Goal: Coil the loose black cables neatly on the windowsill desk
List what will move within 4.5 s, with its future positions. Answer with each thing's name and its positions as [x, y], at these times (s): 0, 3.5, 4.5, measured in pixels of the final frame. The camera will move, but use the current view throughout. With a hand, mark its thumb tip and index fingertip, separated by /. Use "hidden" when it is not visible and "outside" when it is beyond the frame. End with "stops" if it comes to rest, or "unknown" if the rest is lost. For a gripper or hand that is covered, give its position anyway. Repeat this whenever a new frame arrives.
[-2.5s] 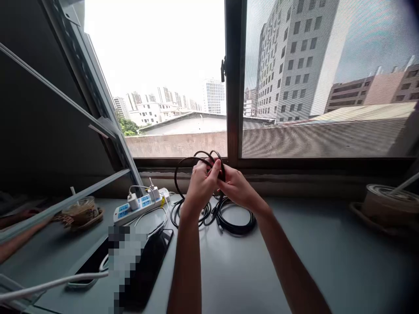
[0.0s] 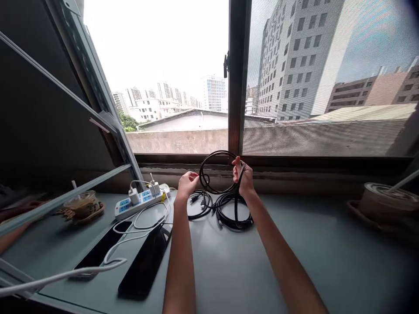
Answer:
black cable: [219, 173] [281, 161] [292, 163]
left hand: [199, 177]/[197, 178] [210, 198]/[206, 203] [195, 181]/[192, 189]
right hand: [236, 157]/[233, 166] [316, 132]/[302, 142] [327, 132]/[310, 140]

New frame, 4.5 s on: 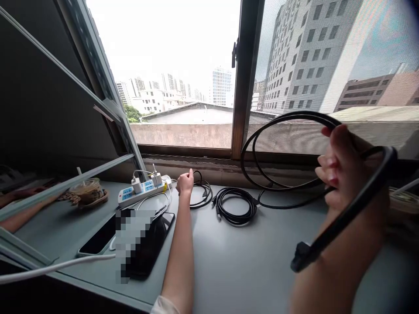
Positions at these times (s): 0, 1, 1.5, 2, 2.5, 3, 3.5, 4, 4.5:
black cable: [298, 157] [306, 154] [314, 153] [341, 160] [330, 165] [320, 164] [316, 179] [273, 167] [280, 164]
black cable: [198, 191] [197, 192] [200, 188] [192, 197] [190, 197] [196, 199] [186, 196] [179, 195] [179, 195]
left hand: [196, 173]/[193, 181] [196, 177]/[193, 176] [207, 182]/[209, 181] [209, 205]/[205, 202] [203, 204]/[202, 202] [204, 213]/[205, 208] [198, 204]/[197, 201] [271, 179]/[264, 163] [206, 141]/[212, 156]
right hand: [339, 125]/[319, 134] [358, 123]/[328, 133] [376, 120]/[342, 130] outside/[378, 134] [388, 130]/[362, 136] [371, 130]/[349, 136] [336, 145]/[334, 141] [263, 165]/[287, 126] [311, 139]/[287, 132]

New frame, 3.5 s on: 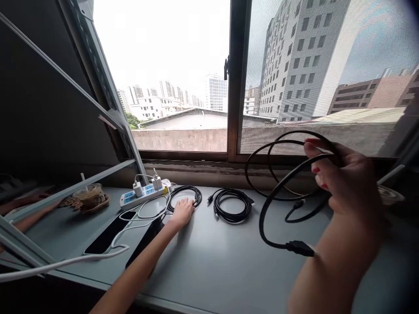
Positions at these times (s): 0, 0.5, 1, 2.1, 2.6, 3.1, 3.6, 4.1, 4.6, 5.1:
black cable: [293, 174] [256, 165] [261, 163] [254, 179] [234, 186] [238, 182] [234, 176] [241, 163] [234, 149] [227, 162]
left hand: [197, 205]/[196, 202] [252, 174]/[248, 162] [200, 145]/[207, 158] [215, 154]/[220, 171] [229, 159]/[235, 168] [234, 169]/[225, 169] [219, 153]/[209, 173] [258, 186]/[263, 214] [215, 150]/[208, 136] [218, 152]/[220, 145]
right hand: [303, 146]/[306, 143] [247, 164]/[267, 132] [282, 142]/[268, 137] unknown

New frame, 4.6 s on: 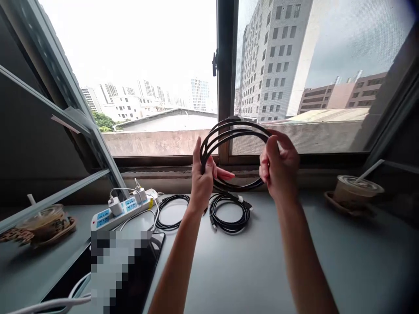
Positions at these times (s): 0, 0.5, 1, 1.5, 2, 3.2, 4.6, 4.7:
black cable: [237, 154] [245, 172] [238, 178] [211, 181] [219, 197] [297, 183] [240, 210] [241, 211]
left hand: [215, 156]/[203, 139] [222, 159]/[222, 150] [215, 154]/[202, 186] [192, 155]/[176, 186] [202, 154]/[189, 185] [232, 169]/[224, 169] [246, 225]/[226, 194] [248, 229]/[226, 195]
right hand: [268, 137]/[262, 136] [252, 152]/[246, 136] [231, 162]/[236, 147] [229, 174]/[234, 174] [231, 204]/[245, 214] [252, 151]/[246, 145] [242, 196]/[244, 192] [240, 197]/[243, 193]

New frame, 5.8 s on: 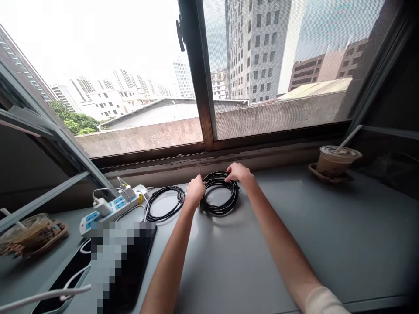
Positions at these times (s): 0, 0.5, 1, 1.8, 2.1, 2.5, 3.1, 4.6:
black cable: [219, 191] [216, 196] [195, 210] stops
black cable: [164, 204] [164, 204] [166, 204] [162, 182] [160, 168] [165, 167] [203, 128] [188, 157]
left hand: [207, 183]/[203, 182] [206, 184]/[202, 184] [185, 195]/[181, 195] unknown
right hand: [225, 178]/[228, 176] [229, 181]/[232, 177] [224, 157]/[226, 153] [201, 166]/[203, 167] [161, 200]/[162, 194] [161, 196]/[165, 185] [245, 119]/[235, 113] [177, 168]/[189, 143]

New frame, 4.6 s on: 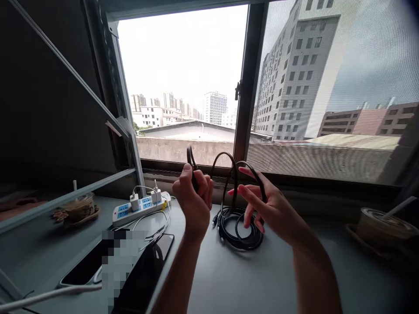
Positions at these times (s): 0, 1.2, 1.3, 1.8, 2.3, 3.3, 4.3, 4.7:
black cable: [226, 179] [263, 235] [271, 229] [286, 207] [231, 194] [229, 178] [266, 221] [264, 215]
left hand: [189, 161]/[197, 197] [254, 182]/[253, 221] [253, 183]/[254, 215] [252, 181]/[243, 187] [231, 170]/[234, 172] [129, 163]/[157, 195] [251, 180]/[245, 206] [252, 181]/[243, 209]
right hand: [240, 188]/[241, 169] [250, 216]/[249, 199] [261, 205]/[257, 192] [288, 186]/[290, 179] [275, 179]/[269, 173] [331, 167]/[309, 154] [259, 196]/[252, 185] [266, 188]/[262, 183]

